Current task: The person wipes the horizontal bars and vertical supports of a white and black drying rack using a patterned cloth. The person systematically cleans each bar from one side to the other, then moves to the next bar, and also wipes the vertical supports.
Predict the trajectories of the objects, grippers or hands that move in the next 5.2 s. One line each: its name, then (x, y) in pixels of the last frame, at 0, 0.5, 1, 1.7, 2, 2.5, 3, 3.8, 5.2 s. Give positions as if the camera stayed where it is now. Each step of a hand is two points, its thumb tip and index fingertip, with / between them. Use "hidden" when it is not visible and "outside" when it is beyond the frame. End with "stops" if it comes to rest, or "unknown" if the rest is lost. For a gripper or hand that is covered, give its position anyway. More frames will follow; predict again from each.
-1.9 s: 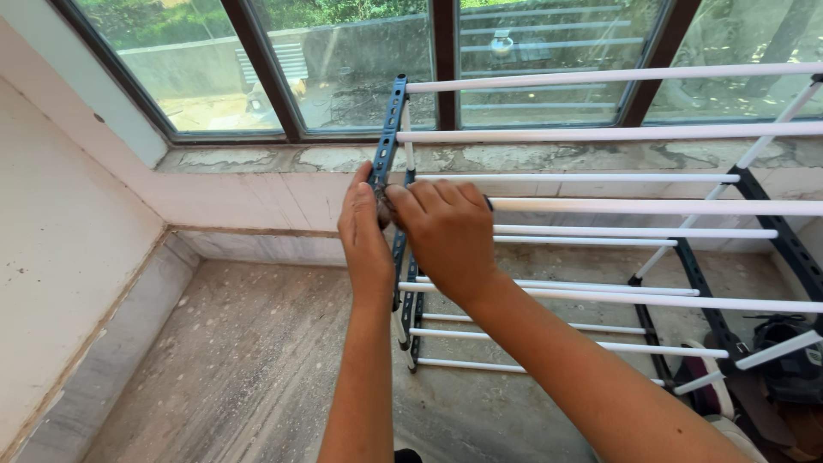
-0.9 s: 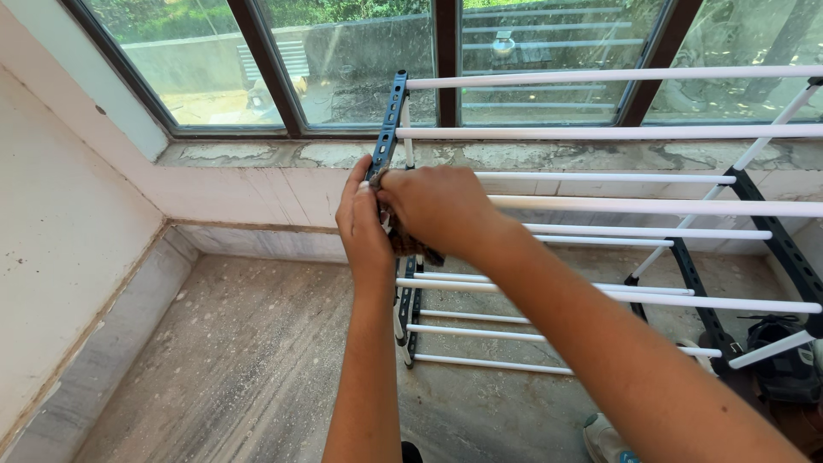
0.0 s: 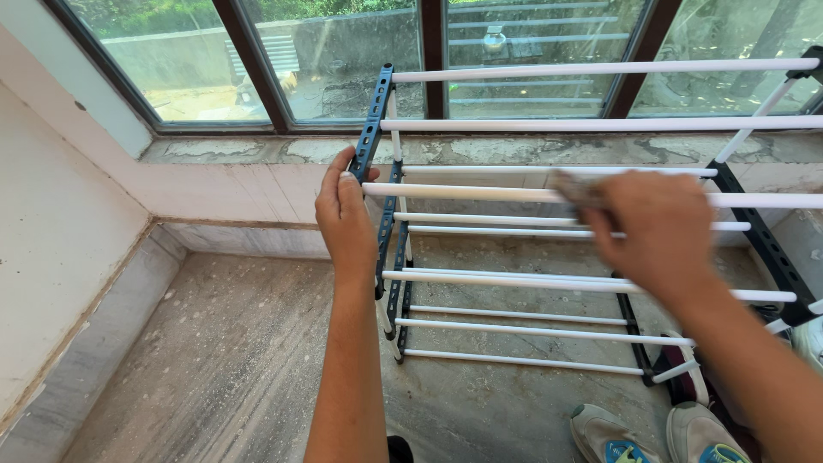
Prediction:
patterned cloth: (581, 195) outside (700, 152) outside (810, 186) (501, 202) (561, 170) (794, 217) (543, 200)
white and black rack: (572, 208) (576, 206) (576, 206) (584, 206) (580, 208) (581, 213) (575, 210) (593, 213) (584, 214)
left hand: (347, 180)/(354, 152) (346, 178)/(354, 148) (345, 177)/(353, 149) (348, 175)/(355, 149) (339, 180)/(347, 151) (343, 180)/(348, 155) (338, 177)/(345, 154) (751, 219)/(789, 152) (518, 191)/(516, 187)
right hand: (584, 207)/(596, 201) outside (623, 218)/(652, 164) outside outside/(822, 203) (521, 214)/(512, 183) (566, 223)/(546, 176) outside outside

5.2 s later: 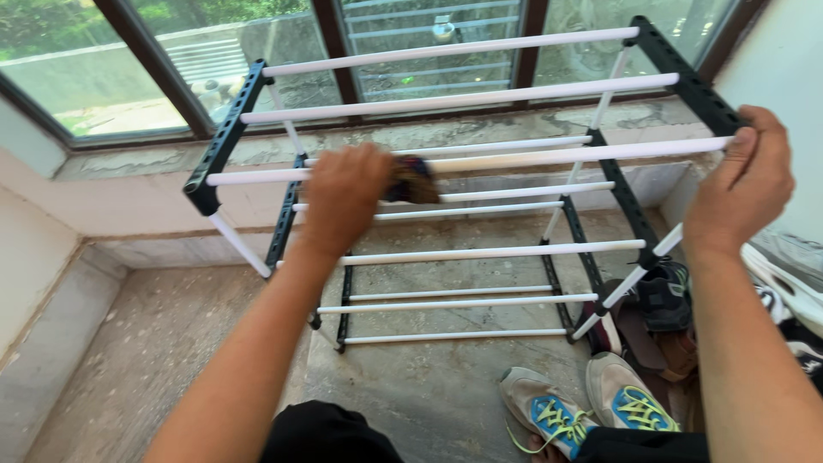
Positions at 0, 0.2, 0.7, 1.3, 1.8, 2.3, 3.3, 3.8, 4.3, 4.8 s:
patterned cloth: (406, 177) (318, 187) (321, 185) (642, 170) (678, 179) (666, 168) (271, 190) (480, 176) (723, 153) (593, 252)
white and black rack: (457, 186) (448, 190) (456, 184) (466, 190) (473, 189) (463, 189) (453, 188) (462, 185) stops
left hand: (383, 171)/(379, 167) (300, 180)/(295, 167) (312, 183)/(295, 174) (623, 173)/(620, 148) (734, 142)/(696, 154) (649, 154)/(653, 140) (239, 179)/(238, 178) (473, 166)/(462, 153) (728, 139)/(705, 150) (582, 249)/(610, 226)
right hand: (750, 137)/(742, 120) (743, 144)/(738, 124) (764, 135)/(765, 109) (788, 149)/(741, 124) (791, 144)/(742, 120) (788, 141)/(738, 122) (776, 145)/(722, 132) (794, 142)/(738, 123) stops

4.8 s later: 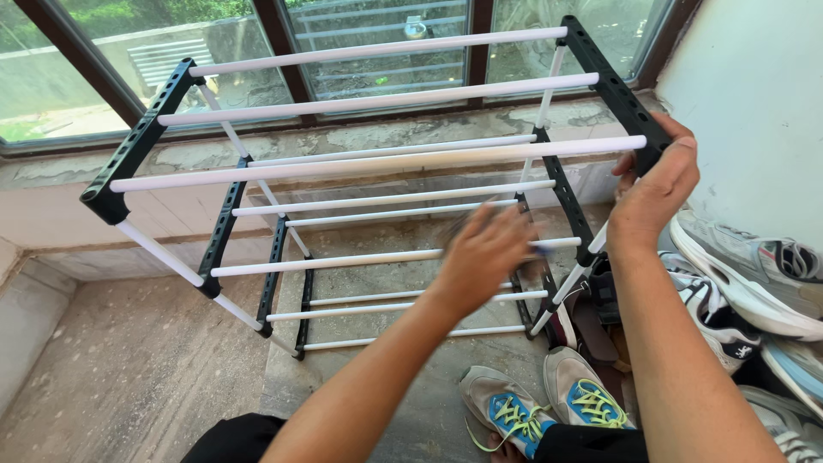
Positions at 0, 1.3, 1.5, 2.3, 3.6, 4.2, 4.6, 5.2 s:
patterned cloth: (525, 247) (455, 260) (449, 261) (565, 259) (277, 275) (534, 254) (560, 257) (329, 271)
white and black rack: (399, 186) (398, 185) (399, 186) (398, 182) (395, 191) (397, 189) (400, 189) (426, 189)
left hand: (514, 245)/(538, 221) (458, 241)/(444, 255) (465, 238)/(454, 255) (569, 239)/(556, 241) (272, 270)/(270, 263) (525, 255)/(523, 242) (551, 247)/(549, 241) (311, 268)/(319, 263)
right hand: (690, 140)/(648, 122) (675, 132)/(648, 116) (677, 130)/(648, 116) (670, 148)/(653, 132) (682, 151)/(666, 136) (679, 151)/(661, 139) (681, 153)/(664, 140) (491, 444)/(494, 421)

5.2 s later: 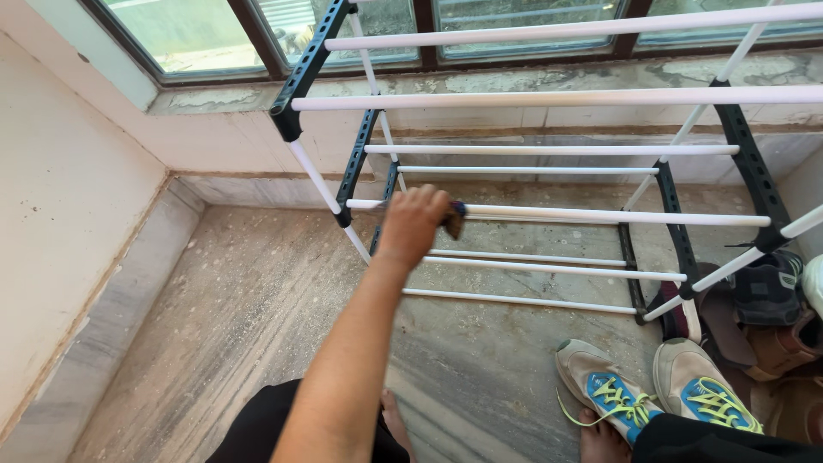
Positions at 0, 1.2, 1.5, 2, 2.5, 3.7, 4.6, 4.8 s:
patterned cloth: (450, 216) (644, 227) (640, 227) (606, 225) (463, 242) (653, 214) (582, 185) (562, 187)
white and black rack: (547, 148) (535, 142) (536, 136) (541, 141) (527, 155) stops
left hand: (433, 211)/(441, 207) (640, 221)/(634, 209) (726, 225)/(719, 213) (603, 218)/(597, 209) (469, 223)/(449, 227) (718, 254)/(726, 254) (563, 148)/(561, 148) (521, 163)/(532, 159)
right hand: (578, 419)/(582, 398) outside outside outside outside outside outside (807, 185)/(808, 165)

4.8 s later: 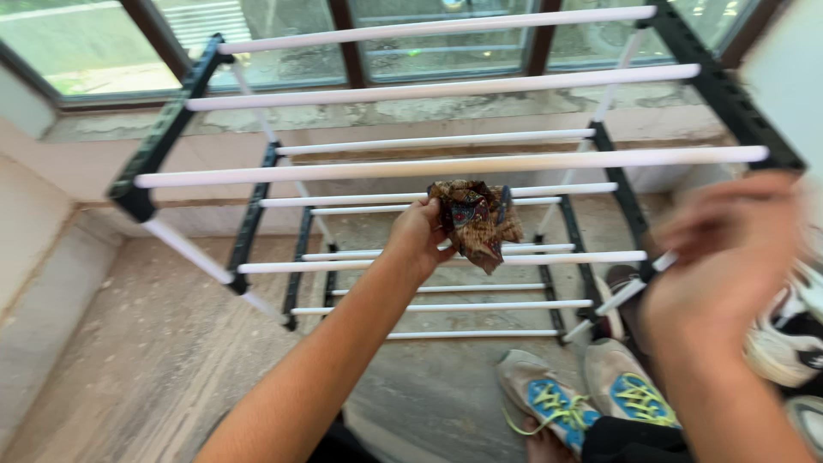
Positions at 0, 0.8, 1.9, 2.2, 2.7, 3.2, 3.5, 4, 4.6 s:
patterned cloth: (476, 221) (594, 131) (564, 213) (542, 219) (425, 222) (341, 210) (324, 213) (523, 222) (456, 220)
white and black rack: (437, 186) (437, 186) (437, 200) (430, 203) (416, 208) (420, 204) (435, 206) (445, 205) (444, 202)
left hand: (434, 200)/(445, 195) (353, 201)/(372, 197) (283, 227)/(254, 207) (266, 213)/(267, 221) (272, 221)/(272, 226) (277, 218)/(273, 221) (280, 216)/(264, 209) (271, 219)/(260, 207) (278, 215)/(264, 206)
right hand: (664, 225)/(665, 205) (614, 140)/(612, 130) (589, 211)/(589, 191) (554, 214)/(553, 197) (430, 219)/(432, 217) (282, 221)/(291, 213) (342, 230)/(307, 210) (521, 217)/(527, 234) (467, 220)/(452, 200)

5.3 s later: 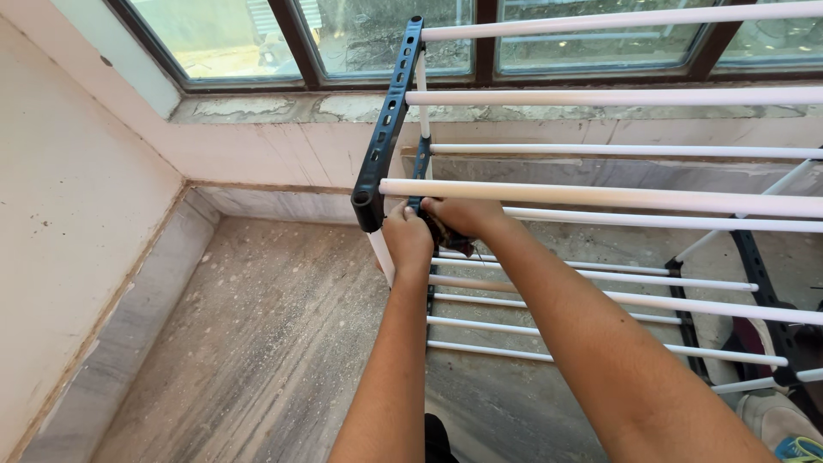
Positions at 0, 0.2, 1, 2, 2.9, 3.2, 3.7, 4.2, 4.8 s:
patterned cloth: (450, 235) (451, 231) (490, 216) (793, 248) outside (735, 250) (616, 204) outside (649, 209)
white and black rack: (598, 216) (603, 214) (603, 213) (622, 217) (617, 277) (619, 296) (639, 297) (632, 298) (642, 301)
left hand: (408, 205)/(410, 197) (414, 209)/(411, 196) (413, 207)/(408, 197) (411, 226)/(392, 209) (398, 195)/(390, 228) (405, 192)/(396, 229) (417, 179)/(414, 203) (413, 180)/(409, 203) (416, 192)/(400, 174)
right hand: (424, 203)/(436, 203) (423, 192)/(429, 199) (423, 212)/(430, 204) (813, 256)/(809, 234) outside (756, 221)/(745, 202) (641, 219)/(637, 218) outside (662, 221)/(673, 206)

